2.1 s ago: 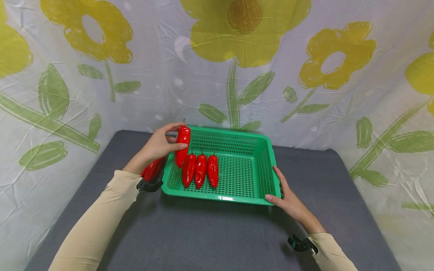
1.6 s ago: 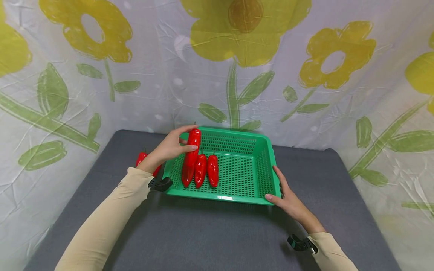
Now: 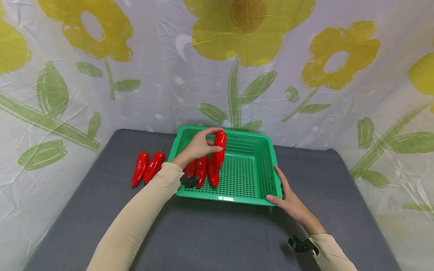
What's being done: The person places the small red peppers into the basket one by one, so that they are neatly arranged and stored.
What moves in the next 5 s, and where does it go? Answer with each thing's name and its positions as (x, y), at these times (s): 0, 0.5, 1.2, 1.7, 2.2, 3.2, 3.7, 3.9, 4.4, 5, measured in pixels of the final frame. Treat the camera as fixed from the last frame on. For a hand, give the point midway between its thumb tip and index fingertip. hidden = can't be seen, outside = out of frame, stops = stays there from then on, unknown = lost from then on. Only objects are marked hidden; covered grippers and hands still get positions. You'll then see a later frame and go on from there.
small red pepper: (220, 149) (224, 154) (226, 160) (226, 164) (226, 168) stops
left hand: (219, 139) (223, 145) (226, 150) (226, 155) (227, 159) (227, 160) stops

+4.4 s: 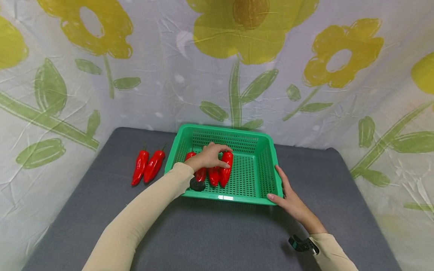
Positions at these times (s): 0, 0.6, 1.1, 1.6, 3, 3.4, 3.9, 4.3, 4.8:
left hand: (227, 158) (225, 160) (225, 161) (224, 161) (224, 150) (216, 143) (195, 139) (176, 139) (156, 141)

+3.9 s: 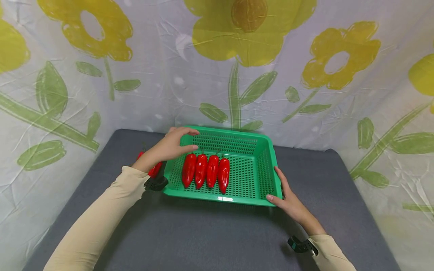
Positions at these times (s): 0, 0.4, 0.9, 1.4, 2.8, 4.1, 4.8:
small red pepper: (141, 156) (141, 156) (141, 156) (141, 156) (141, 169) (141, 168) (143, 157)
left hand: (195, 140) (176, 141) (155, 143) (145, 151) (139, 160) (139, 158) (140, 146)

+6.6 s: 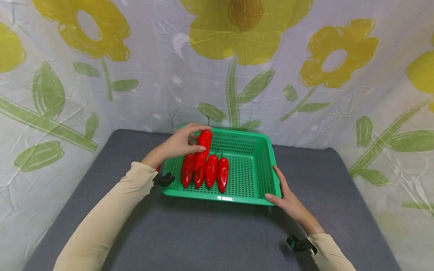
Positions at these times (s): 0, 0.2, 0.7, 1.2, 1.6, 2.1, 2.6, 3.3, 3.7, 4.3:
small red pepper: (203, 149) (210, 151) (221, 154) (227, 157) (230, 158) (234, 162) (237, 165) (238, 168) stops
left hand: (205, 139) (211, 141) (223, 145) (229, 148) (232, 149) (235, 154) (239, 157) (240, 161) stops

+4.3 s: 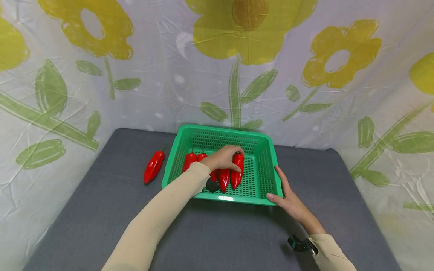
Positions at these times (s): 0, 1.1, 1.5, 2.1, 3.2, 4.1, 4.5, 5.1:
left hand: (239, 162) (237, 162) (237, 161) (231, 164) (229, 163) (236, 160) stops

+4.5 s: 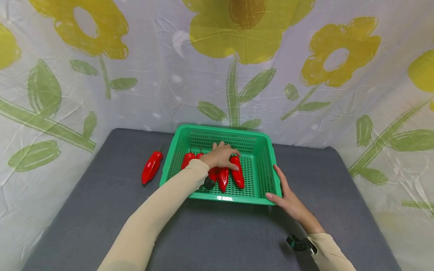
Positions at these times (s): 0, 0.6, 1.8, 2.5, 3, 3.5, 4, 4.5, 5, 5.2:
left hand: (236, 162) (236, 162) (237, 165) (235, 157) (222, 145) (184, 137) (158, 147) (153, 156) stops

